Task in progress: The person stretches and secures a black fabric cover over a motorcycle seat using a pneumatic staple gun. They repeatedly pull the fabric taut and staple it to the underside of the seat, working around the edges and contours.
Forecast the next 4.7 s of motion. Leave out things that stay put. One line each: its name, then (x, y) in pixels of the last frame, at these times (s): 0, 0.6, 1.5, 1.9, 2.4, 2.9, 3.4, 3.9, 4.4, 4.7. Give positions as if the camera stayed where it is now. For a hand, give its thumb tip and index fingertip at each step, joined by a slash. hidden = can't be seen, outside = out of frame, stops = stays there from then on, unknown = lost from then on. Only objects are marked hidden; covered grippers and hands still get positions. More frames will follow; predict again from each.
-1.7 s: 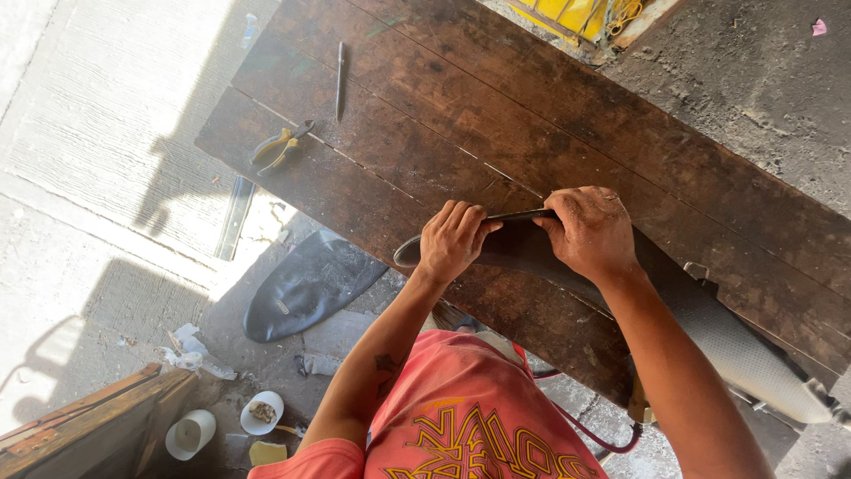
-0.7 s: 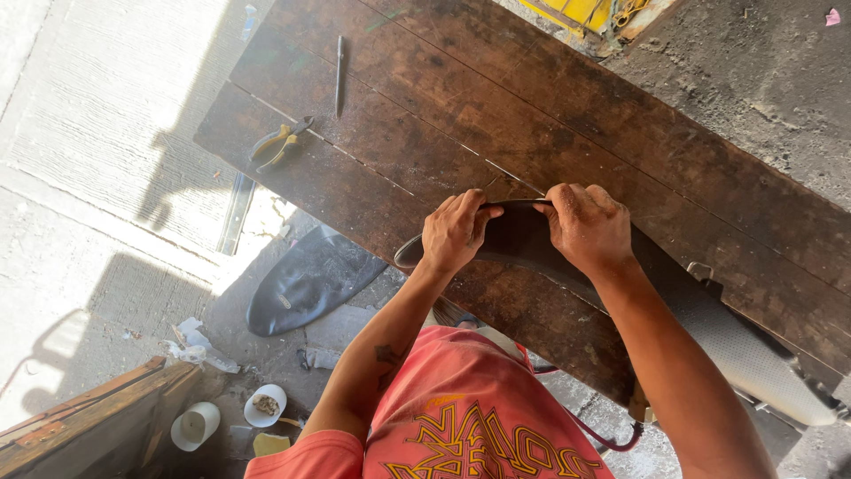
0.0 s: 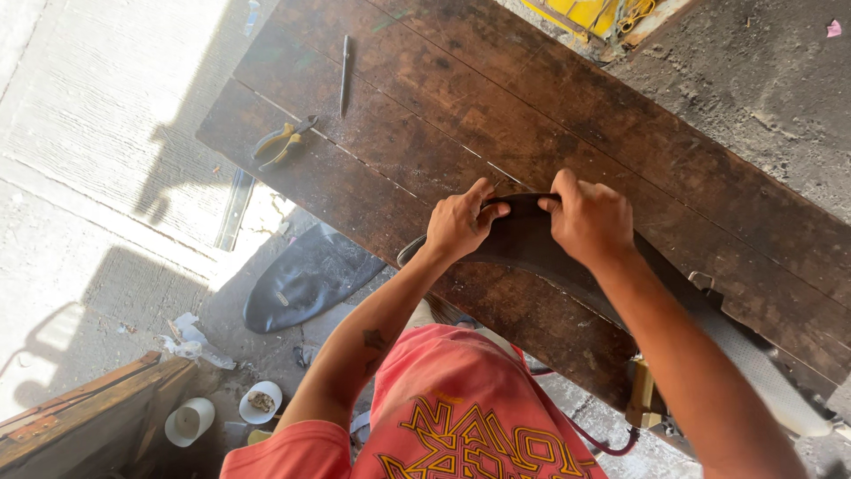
motorcycle seat with black cover: (638, 282) (608, 277) (610, 292) (640, 303) (659, 276) (660, 257) (657, 261) (656, 272) (677, 279) (682, 284)
left hand: (508, 206)/(488, 194) (499, 221)/(491, 213) (534, 234)/(511, 236) (526, 234)/(510, 237) (528, 192)/(513, 181) (523, 179)/(512, 173) (518, 177)/(504, 184) (524, 219)/(511, 203) (534, 204)/(511, 198) (538, 207)/(515, 200)
right hand: (540, 194)/(563, 192) (549, 218)/(566, 210) (551, 216)/(556, 207) (518, 301)/(538, 225) (516, 238)/(539, 169) (519, 233)/(539, 167) (516, 242)/(537, 175) (514, 255)/(539, 199) (556, 258)/(563, 177) (554, 265)/(566, 179)

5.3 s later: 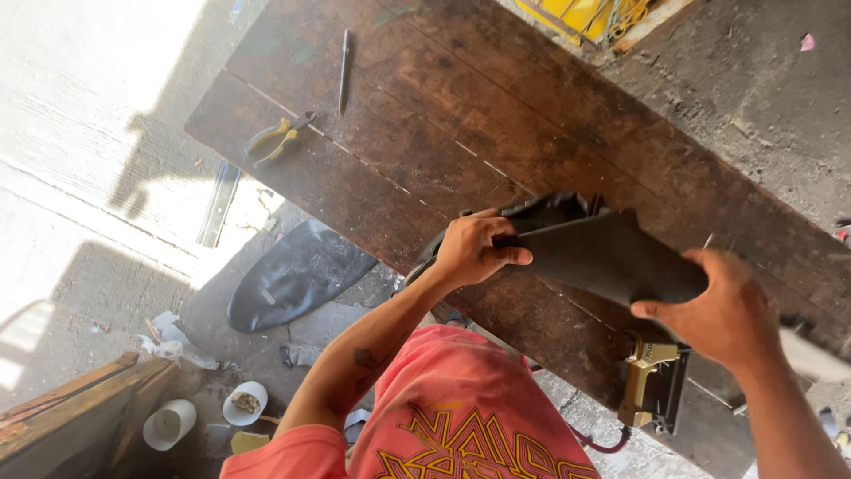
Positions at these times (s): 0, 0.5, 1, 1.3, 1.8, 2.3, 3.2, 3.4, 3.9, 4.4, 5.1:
motorcycle seat with black cover: (625, 266) (604, 212) (603, 231) (605, 240) (601, 242) (599, 238) (596, 246) (597, 247) (605, 241) (597, 247) (574, 265)
yellow pneumatic staple gun: (649, 381) (649, 381) (649, 381) (649, 381) (649, 381) (649, 381) (649, 381) (649, 381) (649, 375) (633, 381) (521, 375)
left hand: (528, 265)/(509, 245) (566, 316)/(545, 308) (537, 350)/(538, 334) (532, 350)/(551, 333) (545, 355)/(548, 345) (520, 344)/(527, 336) (526, 340)/(529, 328) (525, 336)/(532, 327) (529, 333)/(528, 326) (526, 341)/(528, 333) (507, 327)/(504, 330)
right hand: (635, 310)/(688, 254) (642, 290)/(687, 260) (542, 336)/(536, 336) (537, 345)/(531, 340) (533, 341)/(525, 345) (523, 338)/(518, 336) (523, 339)/(521, 332) (521, 342)/(518, 334) (577, 385)/(595, 368) (587, 381)/(618, 375) (474, 401)/(514, 393)

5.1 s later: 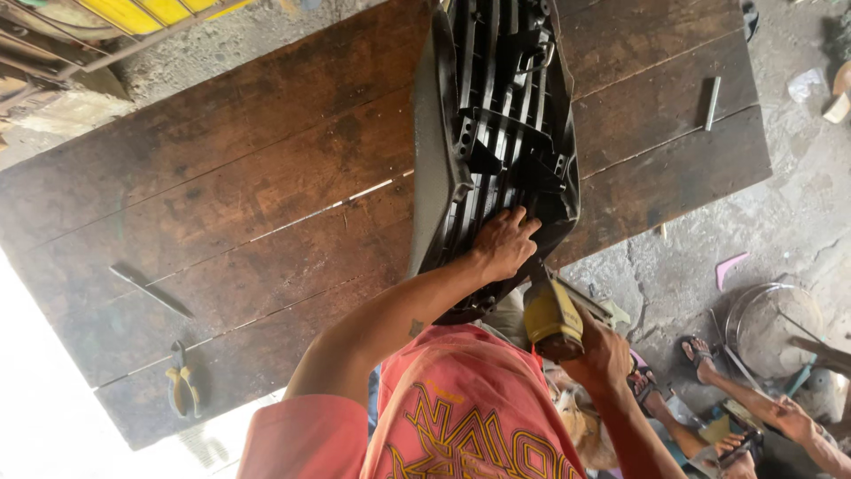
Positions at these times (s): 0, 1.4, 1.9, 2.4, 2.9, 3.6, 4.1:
motorcycle seat with black cover: (496, 146) (488, 150) (480, 144) (481, 136) (483, 131) (484, 125) (494, 135)
yellow pneumatic staple gun: (556, 315) (522, 318) (535, 359) (556, 361) (603, 285) (618, 200) (626, 211)
left hand: (512, 252)/(513, 255) (511, 252)/(514, 249) (513, 245)/(512, 234) (498, 271)/(495, 241) (504, 310)/(481, 287) (500, 295)/(488, 291) (507, 298)/(496, 289)
right hand: (552, 338)/(570, 295) (521, 340)/(537, 304) (528, 384)/(546, 354) (561, 376)/(563, 351) (607, 305)/(617, 292) (578, 240)/(600, 199) (518, 274)/(513, 266)

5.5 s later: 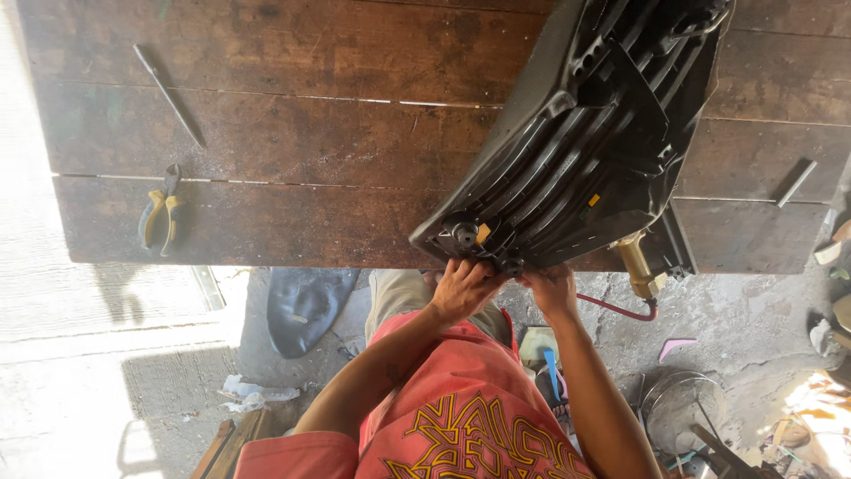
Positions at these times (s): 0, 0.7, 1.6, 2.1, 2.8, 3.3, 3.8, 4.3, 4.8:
motorcycle seat with black cover: (585, 136) (593, 134) (592, 151) (590, 155) (589, 150) (588, 152) (593, 148) (583, 157) (591, 155)
yellow pneumatic staple gun: (648, 255) (650, 254) (559, 332) (558, 321) (540, 323) (529, 338) (530, 338) (540, 334) (540, 328)
left hand: (495, 286)/(511, 272) (492, 277)/(509, 266) (490, 283)/(502, 273) (488, 285)/(500, 275) (488, 285)/(503, 276) (480, 295)/(499, 271) (474, 298)/(500, 267) (469, 291)/(495, 266) (469, 289)/(497, 267)
right hand: (523, 264)/(519, 262) (615, 292)/(672, 267) (546, 356)/(570, 338) (541, 334)/(561, 321) (529, 345)/(545, 328) (515, 362)/(538, 335) (516, 360)/(536, 336) (522, 351)/(547, 323) (527, 346)/(552, 317)

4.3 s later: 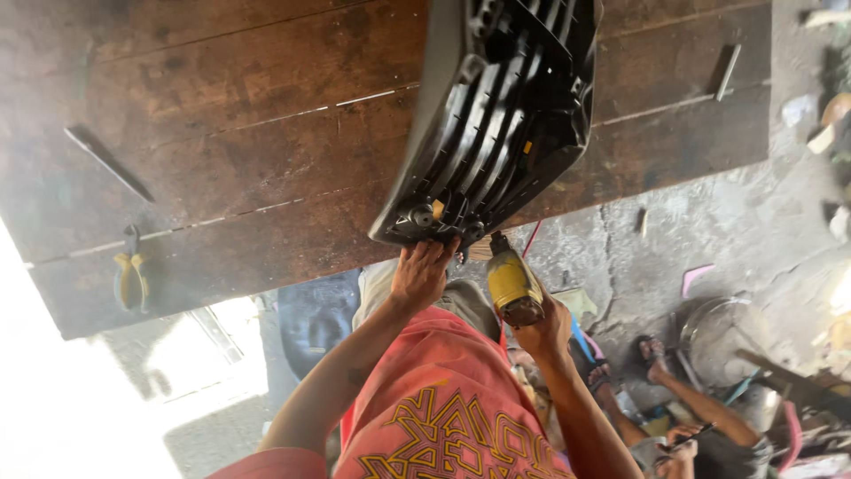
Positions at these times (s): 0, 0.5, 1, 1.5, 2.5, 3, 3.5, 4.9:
motorcycle seat with black cover: (503, 106) (508, 101) (487, 79) (497, 67) (505, 96) (519, 109) (513, 110) (510, 105)
yellow pneumatic staple gun: (512, 286) (517, 282) (538, 331) (540, 326) (526, 287) (518, 276) (523, 274) (481, 291)
left hand: (443, 270)/(458, 238) (442, 268)/(459, 238) (490, 233)/(492, 211) (491, 211)/(485, 209) (455, 256)/(478, 235) (463, 259)/(482, 242) (456, 267)/(462, 251) (443, 171)/(427, 101)
right hand: (509, 309)/(524, 275) (513, 304)/(527, 268) (529, 342)/(543, 343) (530, 344)/(545, 341) (521, 315)/(537, 274) (517, 299)/(530, 267) (519, 299)/(537, 267) (469, 315)/(494, 283)

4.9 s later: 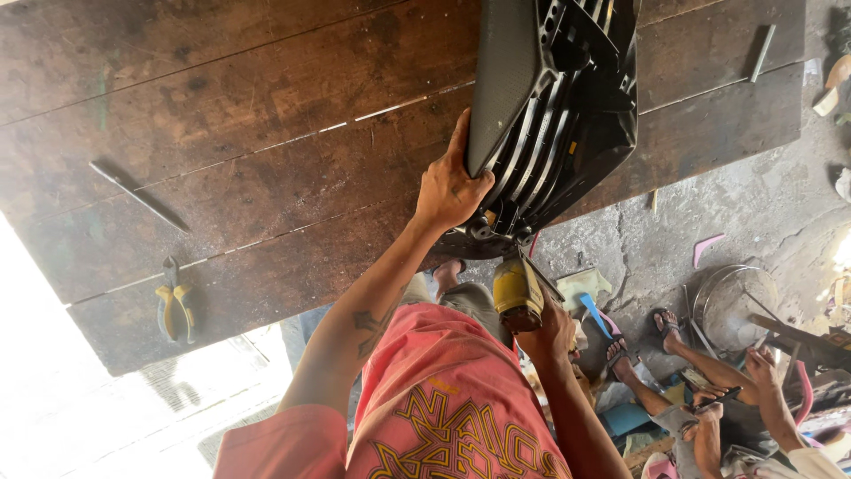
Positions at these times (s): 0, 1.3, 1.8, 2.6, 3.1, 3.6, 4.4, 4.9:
motorcycle seat with black cover: (548, 106) (546, 107) (544, 105) (522, 86) (424, 83) (353, 103) (377, 134) (360, 140)
yellow pneumatic staple gun: (519, 291) (505, 293) (508, 301) (519, 337) (551, 334) (632, 255) (624, 162) (560, 252)
left hand: (481, 179)/(459, 108) (484, 178)/(459, 111) (483, 173)/(456, 110) (456, 30)/outside (340, 104)/(317, 49) (363, 212)/(306, 207) (501, 247)/(476, 198) (499, 238)/(452, 192)
right hand: (510, 317)/(531, 282) (501, 317)/(521, 282) (501, 322)/(511, 321) (513, 367)/(529, 355) (536, 354)/(548, 365) (614, 271)/(633, 262) (600, 194)/(634, 141) (550, 268)/(553, 260)

